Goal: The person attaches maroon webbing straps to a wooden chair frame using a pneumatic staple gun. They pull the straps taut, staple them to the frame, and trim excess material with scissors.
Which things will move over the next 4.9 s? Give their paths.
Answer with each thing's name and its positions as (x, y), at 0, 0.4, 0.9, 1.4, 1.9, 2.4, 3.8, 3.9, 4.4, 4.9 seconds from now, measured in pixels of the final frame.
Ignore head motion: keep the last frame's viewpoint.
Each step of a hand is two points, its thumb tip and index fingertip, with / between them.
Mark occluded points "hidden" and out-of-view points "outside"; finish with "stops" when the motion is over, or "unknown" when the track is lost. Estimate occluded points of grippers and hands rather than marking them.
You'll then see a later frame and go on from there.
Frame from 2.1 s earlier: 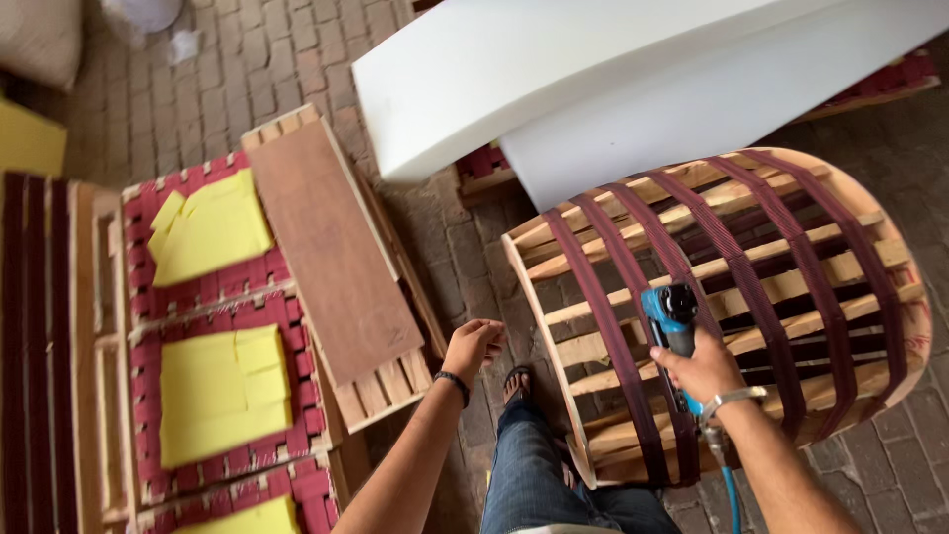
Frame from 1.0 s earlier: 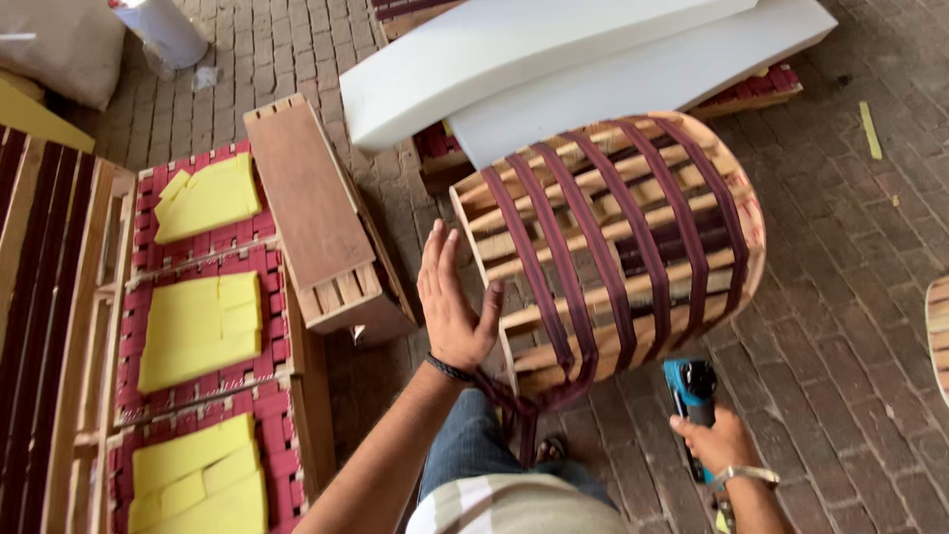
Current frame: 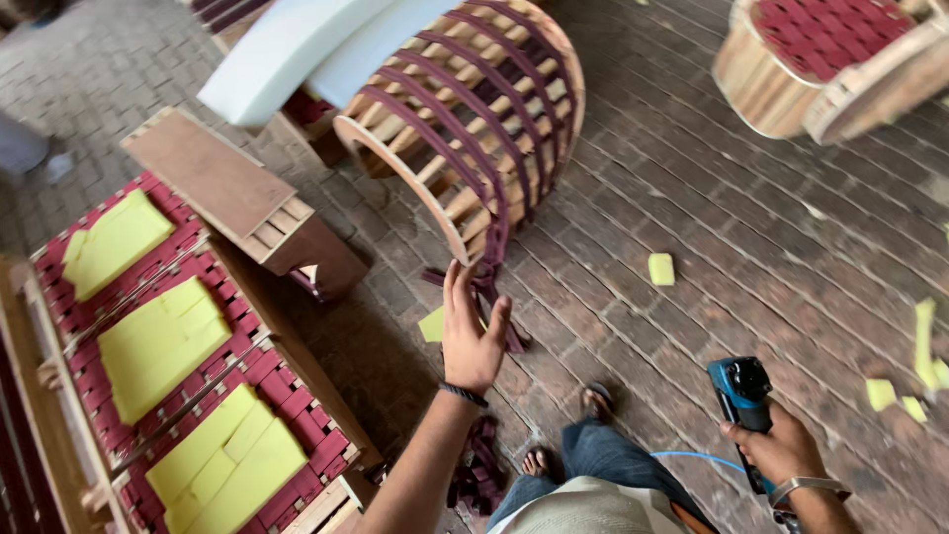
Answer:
blue pneumatic staple gun: (744, 406) outside outside outside hidden hidden hidden hidden hidden hidden
curved slatted wooden chair frame: (463, 126) (463, 126) (463, 126) (463, 126) (463, 126) (463, 126) (533, 114) (539, 113) (536, 123) (519, 107)
maroon webbing strap: (452, 133) (452, 133) (452, 133) (452, 133) (452, 133) (452, 133) (481, 167) (485, 164) (464, 159) (450, 114)
maroon webbing strap: (430, 142) (430, 142) (430, 142) (430, 142) (430, 142) (430, 142) (456, 185) (461, 182) (438, 177) (431, 128)
left hand: (507, 298)/(472, 266) (705, 400)/(688, 350) outside outside/(872, 517) (720, 428)/(707, 392) (579, 299)/(567, 293) (514, 267)/(499, 262) (517, 259)/(501, 259) (451, 202)/(420, 185) (451, 141)/(429, 149)
right hand: (724, 427)/(737, 419) outside outside outside (836, 460)/(841, 438) (708, 283)/(704, 274) (616, 194)/(615, 201) (620, 182)/(621, 191) (543, 96)/(544, 114) (507, 115)/(507, 80)

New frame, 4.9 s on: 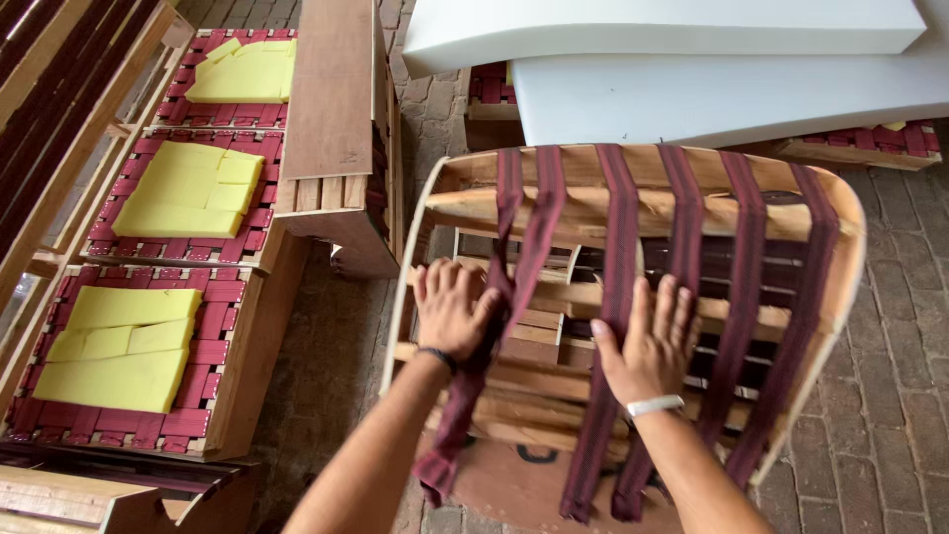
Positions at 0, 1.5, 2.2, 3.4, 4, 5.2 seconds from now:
curved slatted wooden chair frame: (623, 326) (590, 228) (581, 202) (541, 184) (660, 129) (660, 129)
maroon webbing strap: (535, 252) (491, 199) (500, 189) (452, 170) (569, 98) (569, 98)
maroon webbing strap: (501, 245) (454, 201) (462, 188) (425, 156) (529, 79) (529, 79)
left hand: (497, 291)/(475, 268) (405, 370)/(389, 360) (508, 359)/(517, 299) (517, 327)/(527, 277) outside outside
right hand: (596, 323)/(645, 278) (512, 354)/(533, 298) (510, 413)/(524, 403) (587, 461)/(599, 448) outside outside

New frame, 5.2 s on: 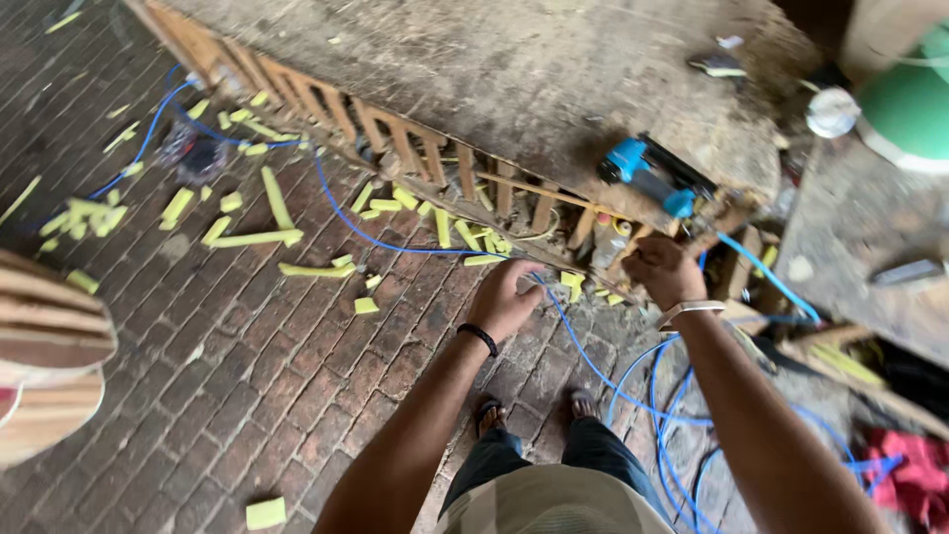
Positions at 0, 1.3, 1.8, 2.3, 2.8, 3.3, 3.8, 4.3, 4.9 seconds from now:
blue pneumatic staple gun: (649, 175) (344, 364) outside outside outside outside outside outside outside
left hand: (540, 289)/(538, 269) (359, 492)/(350, 488) outside outside outside outside outside outside outside
right hand: (626, 258)/(635, 245) (358, 380)/(341, 355) outside outside outside outside outside outside outside

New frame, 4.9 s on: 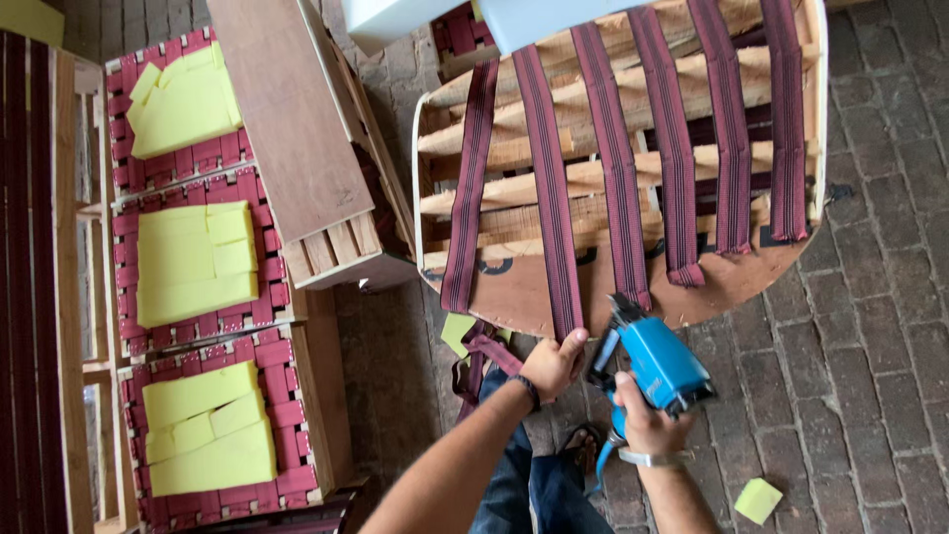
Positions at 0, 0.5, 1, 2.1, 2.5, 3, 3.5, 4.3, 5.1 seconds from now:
blue pneumatic staple gun: (652, 368) (672, 365) (626, 319) (606, 303) (632, 300) (638, 314) (605, 363) (576, 349) (560, 329)
maroon webbing strap: (552, 193) (539, 188) (538, 178) (561, 173) (564, 173) (566, 168) (541, 167) stops
maroon webbing strap: (470, 181) (470, 181) (470, 181) (470, 181) (470, 181) (470, 181) (495, 181) (461, 186) (488, 173)
left hand: (582, 329)/(571, 375) (575, 324)/(572, 371) (581, 325)/(571, 352) (604, 325)/(594, 357) (612, 322)/(600, 354) (592, 354)/(574, 343) (513, 157)/(504, 173) (521, 326)/(526, 353) (547, 343)/(537, 360)
right hand: (629, 374)/(640, 374) (638, 373)/(643, 382) (614, 339)/(623, 353) (606, 323)/(625, 320) (617, 323)/(626, 327) (618, 335)/(633, 351) (592, 380)/(608, 374) (554, 357)/(569, 353) (542, 346)/(556, 355)

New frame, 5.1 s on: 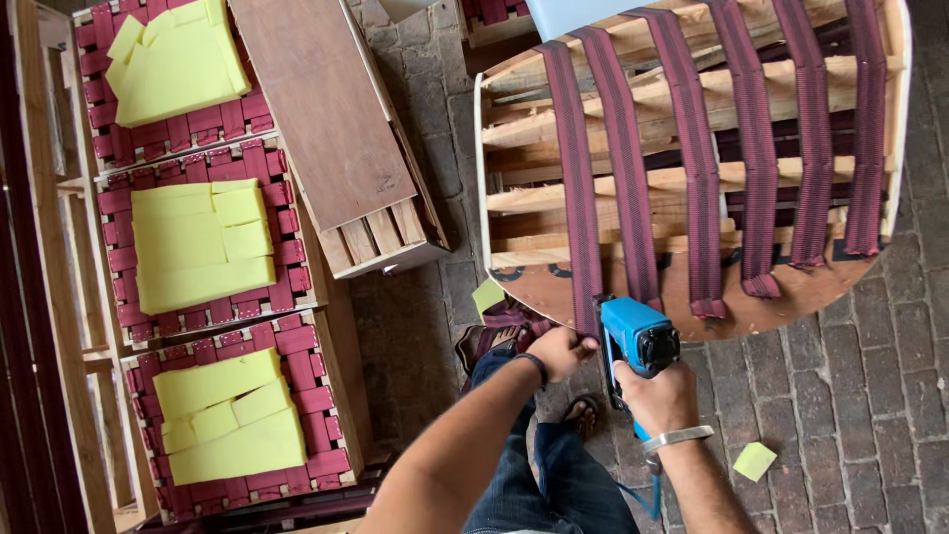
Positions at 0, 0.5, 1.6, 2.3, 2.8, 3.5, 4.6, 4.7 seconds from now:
blue pneumatic staple gun: (638, 344) (647, 359) (685, 411) outside outside outside outside outside
maroon webbing strap: (578, 181) (587, 171) (582, 180) (548, 228) stops
left hand: (596, 343)/(582, 359) (606, 348)/(589, 362) (601, 338)/(579, 343) outside outside outside outside outside
right hand: (620, 362)/(631, 370) (624, 369)/(641, 378) (664, 422)/(671, 447) outside outside outside outside outside

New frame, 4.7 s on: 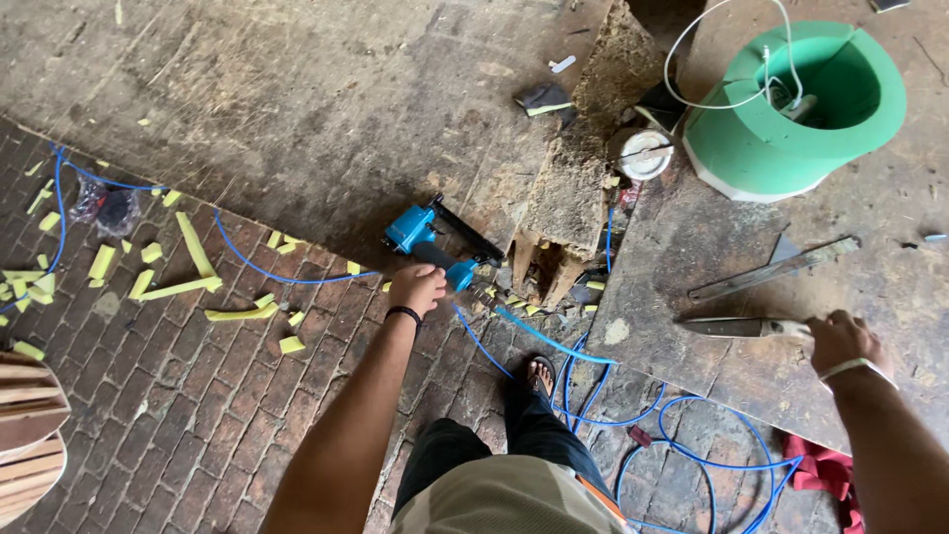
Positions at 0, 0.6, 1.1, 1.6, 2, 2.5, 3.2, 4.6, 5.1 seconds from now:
blue pneumatic staple gun: (434, 246) (510, 53) hidden hidden hidden hidden hidden hidden hidden
large metal scissors: (768, 328) (603, 94) (277, 117) (98, 281) outside outside outside outside outside
left hand: (443, 271)/(441, 273) (410, 147)/(414, 147) (290, 258)/(294, 255) (235, 397)/(238, 396) (169, 490)/(175, 490) outside outside outside outside
right hand: (815, 338)/(803, 321) (606, 171)/(623, 184) (339, 159)/(353, 154) (195, 287)/(204, 270) (82, 401)/(84, 377) outside/(18, 532) outside outside outside

